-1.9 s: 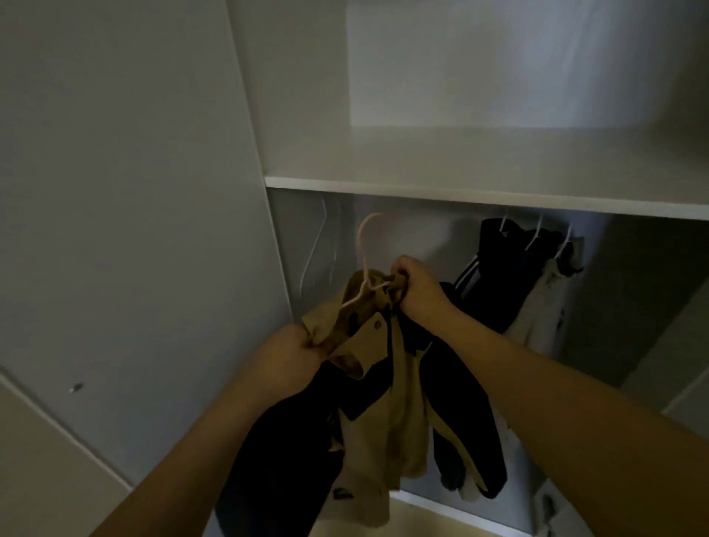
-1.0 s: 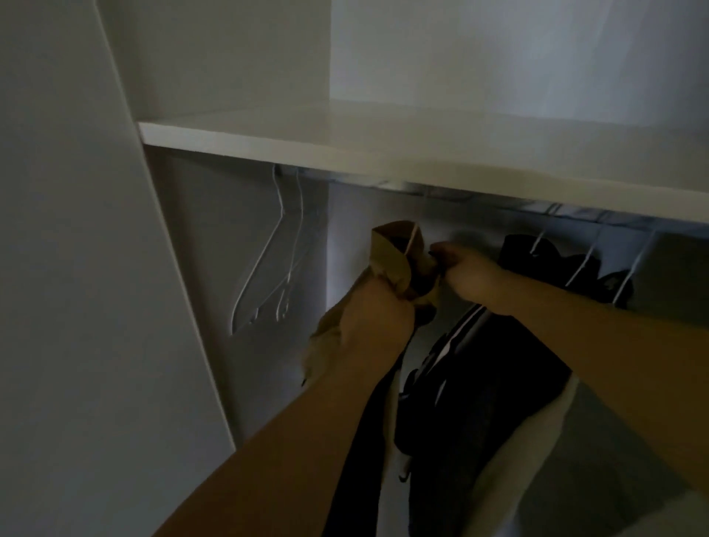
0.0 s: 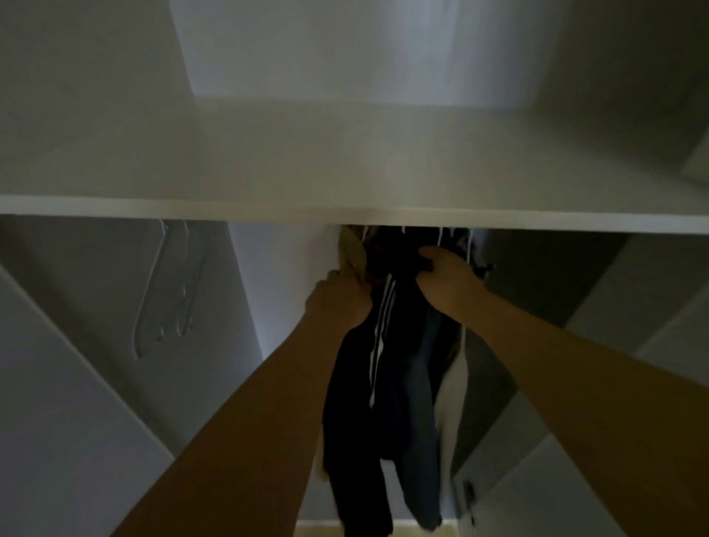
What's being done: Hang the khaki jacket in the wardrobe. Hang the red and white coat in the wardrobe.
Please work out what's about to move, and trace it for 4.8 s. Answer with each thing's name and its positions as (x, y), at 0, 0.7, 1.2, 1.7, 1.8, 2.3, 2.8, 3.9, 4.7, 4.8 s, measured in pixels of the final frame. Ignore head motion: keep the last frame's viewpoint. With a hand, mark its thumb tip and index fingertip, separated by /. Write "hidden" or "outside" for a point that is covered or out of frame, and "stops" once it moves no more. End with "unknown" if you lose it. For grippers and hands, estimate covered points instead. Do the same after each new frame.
khaki and black jacket on pink hanger: (349, 376) (335, 315) stops
left hand: (365, 285)/(351, 279) outside unknown
right hand: (420, 273)/(412, 257) outside unknown

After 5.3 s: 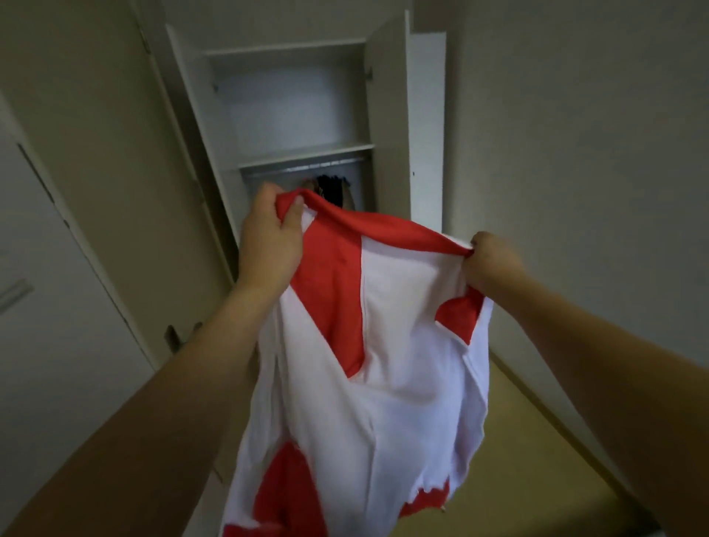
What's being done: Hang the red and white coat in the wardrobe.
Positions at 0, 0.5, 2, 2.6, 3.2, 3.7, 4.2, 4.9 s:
red and white coat: (366, 365) (360, 306) (307, 246) (300, 247) (315, 249) (322, 244) (306, 239) (326, 227)
white wire hanger: hidden hidden hidden (265, 189) (279, 165) (277, 166) (274, 163) (281, 152)
left hand: (295, 195)/(289, 207) (268, 207)/(275, 200) unknown
right hand: (477, 259)/(472, 257) (350, 191)/(343, 196) (283, 173)/(283, 171) (288, 171)/(291, 174) (301, 174)/(299, 177) (287, 162)/(288, 163) (286, 151)/(285, 156) (287, 146)/(283, 147)

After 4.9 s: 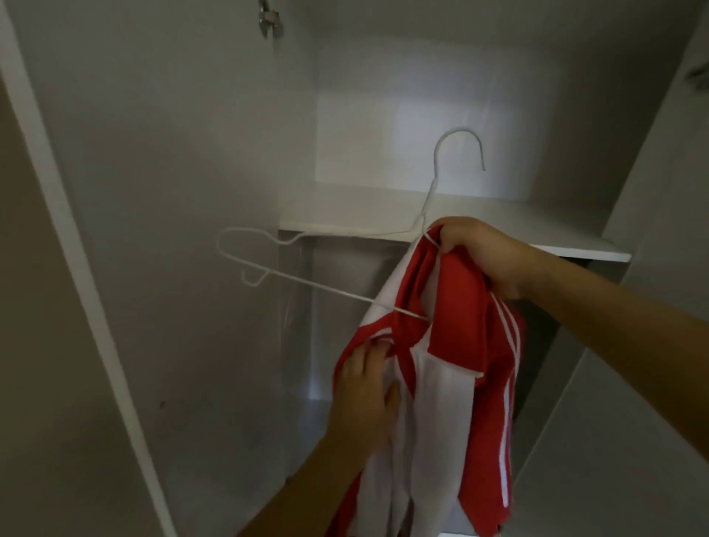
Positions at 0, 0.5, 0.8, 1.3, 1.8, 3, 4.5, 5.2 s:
red and white coat: (432, 387) (551, 373) (589, 397) (575, 361) (573, 342) (472, 332) (505, 348) (535, 360)
white wire hanger: (404, 260) (533, 247) (604, 294) (615, 258) (605, 198) (539, 194) (609, 228) (633, 252)
left hand: (398, 381)/(388, 340) (516, 329)/(513, 312) (473, 322)/(473, 327) (542, 223)/(528, 237) (579, 166)/(577, 198) (441, 414)/(436, 413) (461, 429)/(445, 421) (381, 369)/(381, 368)
right hand: (435, 248)/(416, 246) (560, 194)/(537, 224) (631, 253)/(621, 271) (612, 244)/(609, 265) (566, 233)/(576, 235) (500, 210)/(493, 210) (576, 227)/(565, 229) (605, 267)/(618, 264)

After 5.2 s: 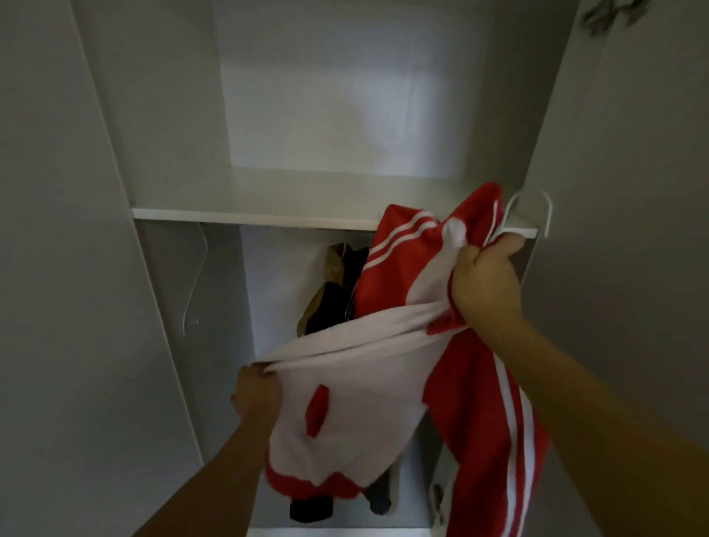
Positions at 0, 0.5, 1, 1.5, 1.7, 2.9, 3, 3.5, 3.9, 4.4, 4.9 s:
red and white coat: (415, 354) (407, 358) (424, 454) (414, 451) (422, 446) (424, 476) (424, 465) (427, 465) (429, 469) (419, 478) (411, 473)
white wire hanger: (504, 224) (530, 238) (490, 336) (506, 363) (525, 372) (509, 379) (501, 373) (491, 358) (493, 358) (510, 358) (494, 359)
left hand: (262, 373)/(268, 371) (301, 271)/(310, 262) (398, 338)/(411, 349) (373, 342)/(378, 355) (358, 349)/(366, 348) (369, 334)/(377, 342) (405, 350)/(421, 353) (426, 365)/(442, 380) (456, 376)/(449, 363) (404, 359)/(410, 368) (412, 383)/(408, 381)
right hand: (474, 243)/(494, 240) (494, 270)/(494, 264) (416, 380)/(428, 351) (457, 396)/(449, 369) (476, 390)/(466, 367) (477, 387)/(468, 395) (465, 386)/(451, 389) (461, 379)/(447, 373) (464, 382)/(449, 372) (479, 379)/(465, 370) (459, 382)/(446, 371)

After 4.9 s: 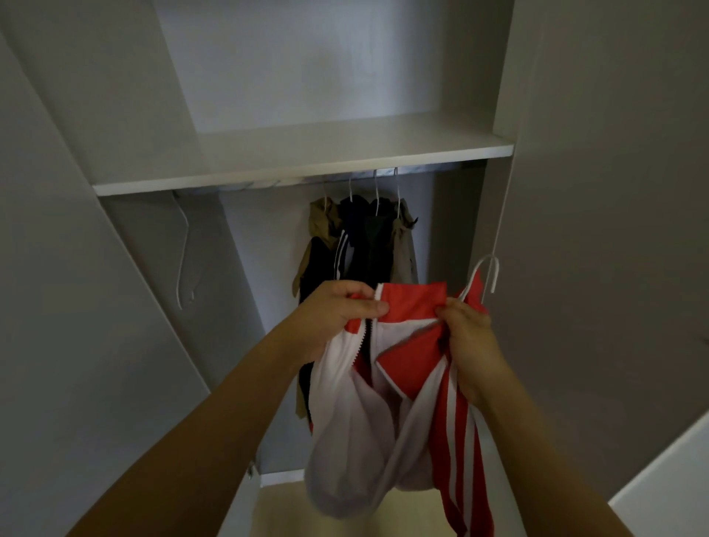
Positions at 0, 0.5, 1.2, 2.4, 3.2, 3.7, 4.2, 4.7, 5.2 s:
red and white coat: (399, 393) (408, 396) (390, 387) (393, 408) (397, 420) (398, 421) (401, 415) (409, 410) (419, 409)
white wire hanger: (471, 279) (446, 280) (421, 283) (415, 290) (392, 304) (394, 305) (407, 293) (416, 292) (431, 289)
left hand: (389, 312)/(385, 311) (391, 324)/(391, 331) (354, 299)/(359, 298) (328, 340)/(339, 331) (366, 329)/(365, 326) (372, 338)/(372, 334) (374, 345)/(374, 342) (376, 353)/(367, 353) (387, 371)/(392, 381)
right hand: (439, 306)/(426, 299) (417, 324)/(406, 291) (395, 309)/(387, 323) (392, 318)/(384, 322) (375, 345)/(372, 347) (380, 346)/(374, 350) (385, 333)/(379, 337) (389, 322)/(387, 320) (401, 316)/(397, 319)

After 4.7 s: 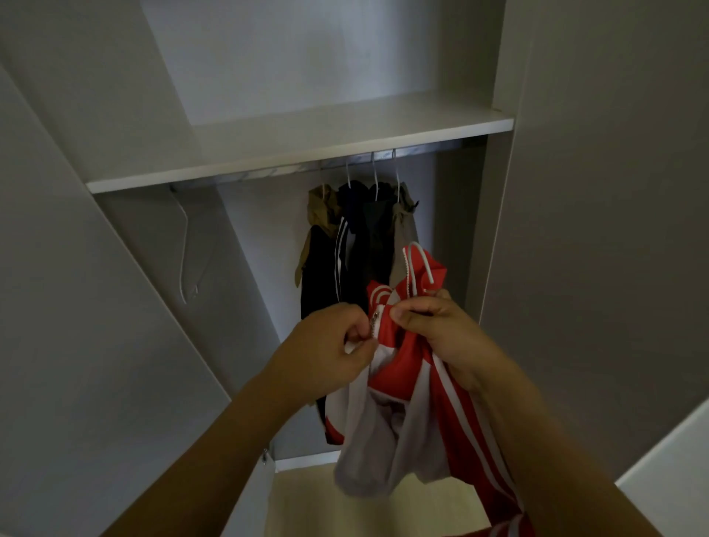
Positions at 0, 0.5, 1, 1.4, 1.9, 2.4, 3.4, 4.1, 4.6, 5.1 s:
red and white coat: (410, 393) (421, 392) (420, 380) (409, 379) (391, 370) (394, 378) (411, 386) (428, 399) (415, 392) (407, 395)
white wire hanger: (413, 275) (430, 271) (433, 243) (456, 264) (398, 283) (412, 277) (425, 241) (439, 258) (431, 271) (411, 272)
left hand: (375, 338)/(366, 338) (388, 355)/(393, 365) (402, 347)/(402, 307) (319, 272)/(336, 284) (334, 252)/(352, 263) (335, 286)/(309, 300) (397, 313)/(396, 321) (401, 317)/(406, 332) (364, 302)/(367, 318) (371, 305)/(372, 321)
right hand: (388, 306)/(385, 305) (401, 300)/(396, 303) (404, 278)/(396, 279) (426, 308)/(416, 301) (371, 316)/(371, 321) (388, 312)/(388, 321) (400, 287)/(396, 292) (407, 285)/(403, 297) (401, 325)/(396, 305) (380, 310)/(379, 313)

